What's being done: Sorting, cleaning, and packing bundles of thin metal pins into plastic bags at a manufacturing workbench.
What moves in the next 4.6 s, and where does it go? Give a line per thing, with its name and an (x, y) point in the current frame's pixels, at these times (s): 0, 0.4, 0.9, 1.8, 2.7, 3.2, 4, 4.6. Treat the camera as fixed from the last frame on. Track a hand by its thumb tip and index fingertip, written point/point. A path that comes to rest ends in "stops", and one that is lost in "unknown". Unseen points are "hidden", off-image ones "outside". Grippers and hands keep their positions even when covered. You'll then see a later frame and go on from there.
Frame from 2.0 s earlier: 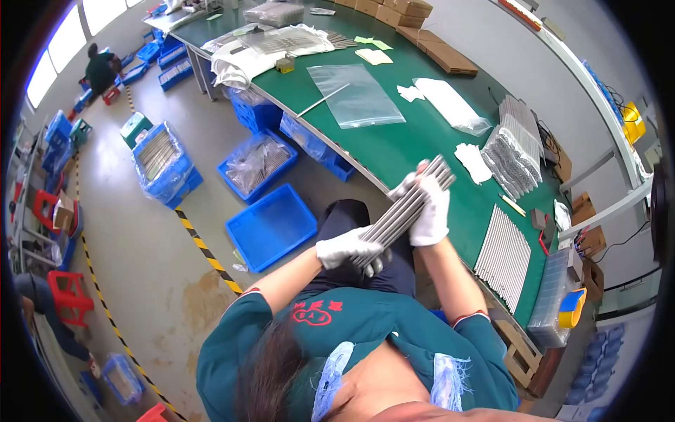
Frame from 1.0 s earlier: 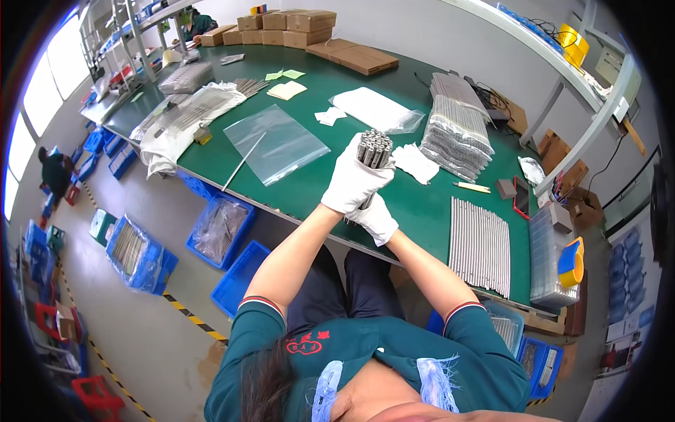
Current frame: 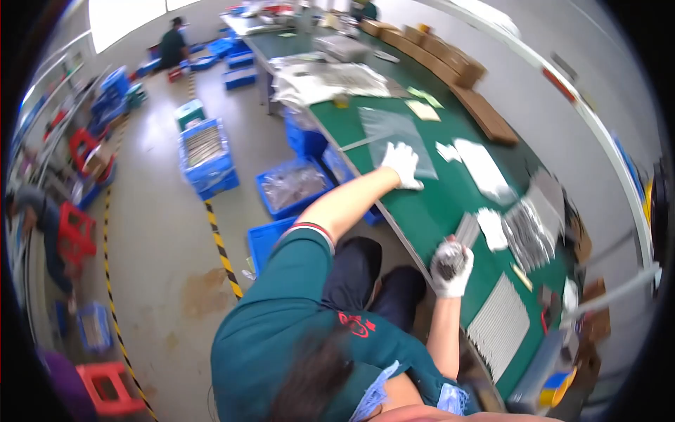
bundle of metal pins: (457, 245) (463, 249) (462, 253) (428, 275) (434, 236) (430, 223) (424, 216) (433, 227)
clear plastic bag: (397, 140) (404, 140) (435, 130) (442, 197) (452, 250) (444, 241) (436, 236) (437, 238)
left hand: (419, 186)/(410, 159) (407, 162)/(405, 163) (422, 119)/(421, 116) (438, 210)/(441, 200) (428, 292)/(444, 291) (394, 260)/(392, 280) (389, 249)/(391, 263) (395, 305)/(396, 308)
right hand: (465, 245)/(454, 237) (475, 248)/(464, 236) (473, 250)/(464, 239) (410, 297)/(401, 286) (429, 239)/(420, 241) (429, 229)/(430, 234) (415, 243)/(433, 234) (410, 301)/(410, 293)

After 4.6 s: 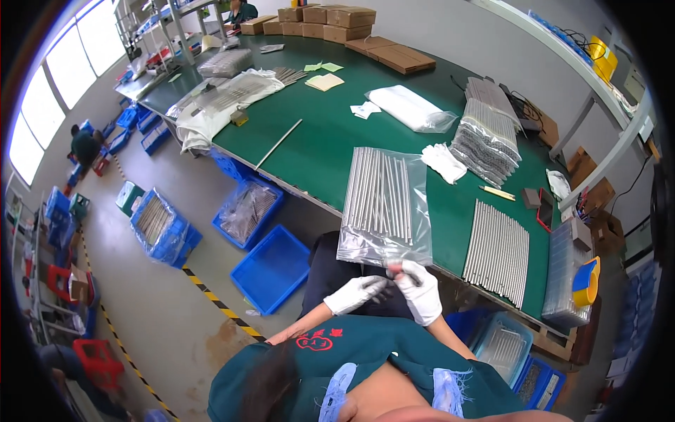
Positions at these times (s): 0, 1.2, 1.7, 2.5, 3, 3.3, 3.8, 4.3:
bundle of metal pins: (380, 194) (386, 194) (387, 194) (369, 196) stops
clear plastic bag: (386, 206) (388, 203) (388, 202) (364, 204) stops
left hand: (384, 283)/(390, 284) (395, 263)/(398, 245) (398, 261)/(402, 238) (379, 241)/(392, 221) (391, 217)/(396, 195) (401, 222)/(408, 203) (395, 219)/(397, 196) (397, 218)/(400, 197)
right hand: (393, 276)/(391, 268) (427, 253)/(411, 274) (407, 255)/(392, 271) (349, 264)/(340, 275) (382, 279)/(355, 289) (389, 253)/(355, 273) (379, 248)/(361, 272) (377, 250)/(361, 273)

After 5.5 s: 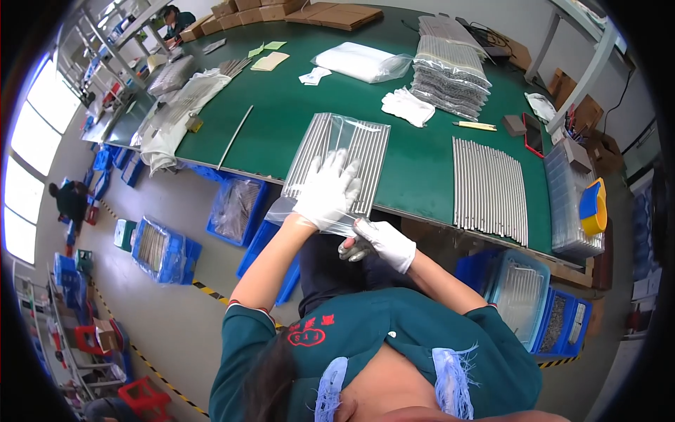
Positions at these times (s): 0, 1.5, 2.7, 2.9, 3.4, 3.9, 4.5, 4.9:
clear plastic bag: (332, 174) (339, 177) (340, 182) stops
left hand: (356, 185)/(354, 159) (354, 219)/(348, 184) (350, 195)/(340, 167) (366, 210)/(368, 183) (372, 215)/(365, 185) (349, 203)/(318, 173) (370, 206)/(337, 170) (359, 196)/(320, 167)
right hand: (356, 218)/(345, 244) (353, 237)/(343, 258) (356, 229)/(338, 252) (359, 235)/(346, 257) (356, 243)/(345, 264) (358, 239)/(346, 264) (363, 242)/(348, 265) (362, 236)/(348, 262)

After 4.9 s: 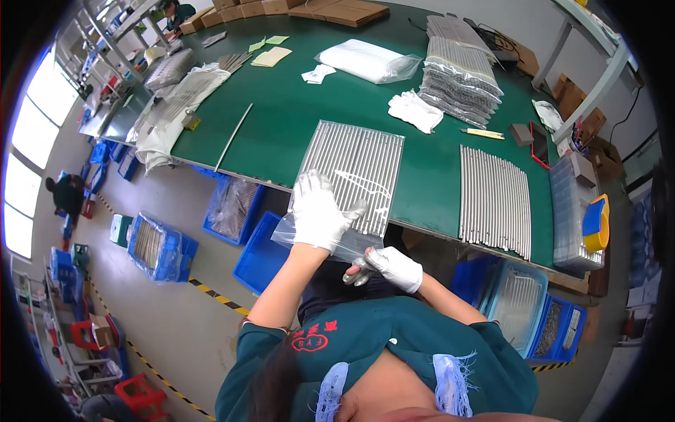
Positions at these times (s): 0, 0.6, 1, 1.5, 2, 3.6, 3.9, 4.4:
bundle of metal pins: (350, 176) (349, 177) (346, 179) (347, 177) (353, 180) (333, 163) stops
clear plastic bag: (344, 190) (343, 190) (340, 194) (342, 194) (351, 195) (328, 181) stops
bundle of metal pins: (495, 200) (495, 200) (495, 200) (495, 200) (495, 200) (490, 206) (486, 205) (463, 197)
left hand: (362, 205)/(323, 173) (369, 207)/(333, 173) (358, 190)/(327, 168) (248, 237)/(265, 235) (298, 217)/(311, 219) (198, 216)/(211, 215) (263, 163)/(267, 153) (410, 201)/(411, 182)
right hand: (365, 248)/(349, 273) (364, 248)/(348, 274) (362, 253)/(347, 276) (366, 264)/(363, 276) (395, 247)/(367, 262) (507, 213)/(514, 186) (485, 221)/(487, 192) (486, 204)/(492, 172)

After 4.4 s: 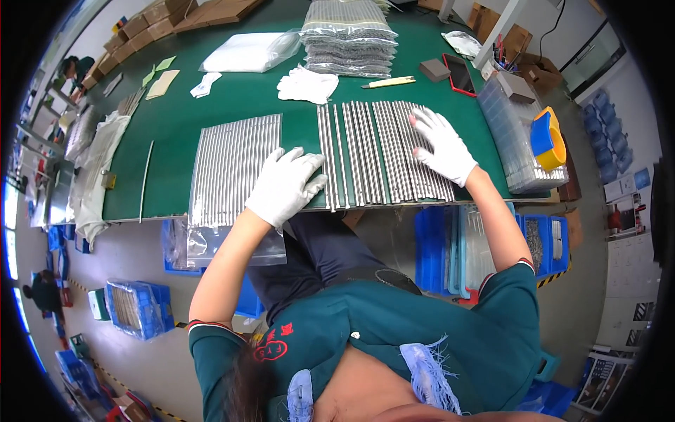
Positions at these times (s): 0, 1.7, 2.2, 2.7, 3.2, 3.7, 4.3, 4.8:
bundle of metal pins: (234, 170) (218, 172) (205, 172) stops
clear plastic bag: (235, 191) (214, 188) (204, 192) stops
bundle of metal pins: (384, 153) (360, 154) (360, 154) (366, 153) (370, 159) (361, 179) (356, 182) (350, 182)
left hand: (323, 179)/(320, 158) (172, 208)/(178, 204) (131, 266)/(140, 261) (270, 156)/(270, 141) (350, 116)/(343, 101) (347, 128)/(339, 116) (292, 214)/(310, 177) (358, 218)/(383, 205)
right hand: (411, 152)/(408, 118) (246, 220)/(250, 171) (315, 95)/(319, 90) (376, 118)/(376, 99) (364, 119)/(367, 99) (358, 132)/(364, 114) (423, 217)/(409, 166) (366, 196)/(351, 168)

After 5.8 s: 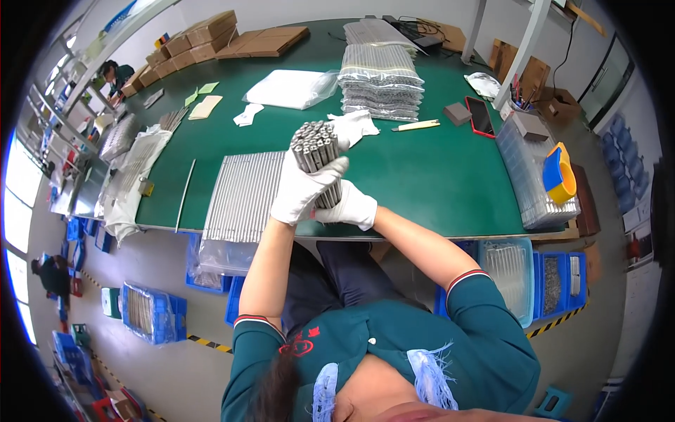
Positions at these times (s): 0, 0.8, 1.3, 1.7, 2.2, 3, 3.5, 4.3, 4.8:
bundle of metal pins: (320, 164) (331, 153) (372, 252) (356, 276) (342, 272) (332, 274) (334, 275) (343, 276) (343, 277)
red air blow gun: (488, 328) (488, 328) (488, 328) (488, 328) (488, 328) (488, 328) (487, 330) (436, 262) (435, 250)
left hand: (344, 159)/(329, 134) (355, 180)/(328, 153) (368, 270)/(355, 235) (347, 281)/(348, 271) (368, 269)/(362, 258) (358, 269)/(356, 258) (359, 272)/(367, 266) (355, 281)/(363, 268) (358, 281)/(362, 268)
right hand: (311, 215)/(309, 188) (297, 160)/(303, 126) (349, 283)/(358, 236) (371, 264)/(365, 255) (355, 248)/(351, 247) (441, 358)/(442, 365) (483, 335)/(490, 337) (431, 287)/(429, 280) (422, 281)/(419, 276)

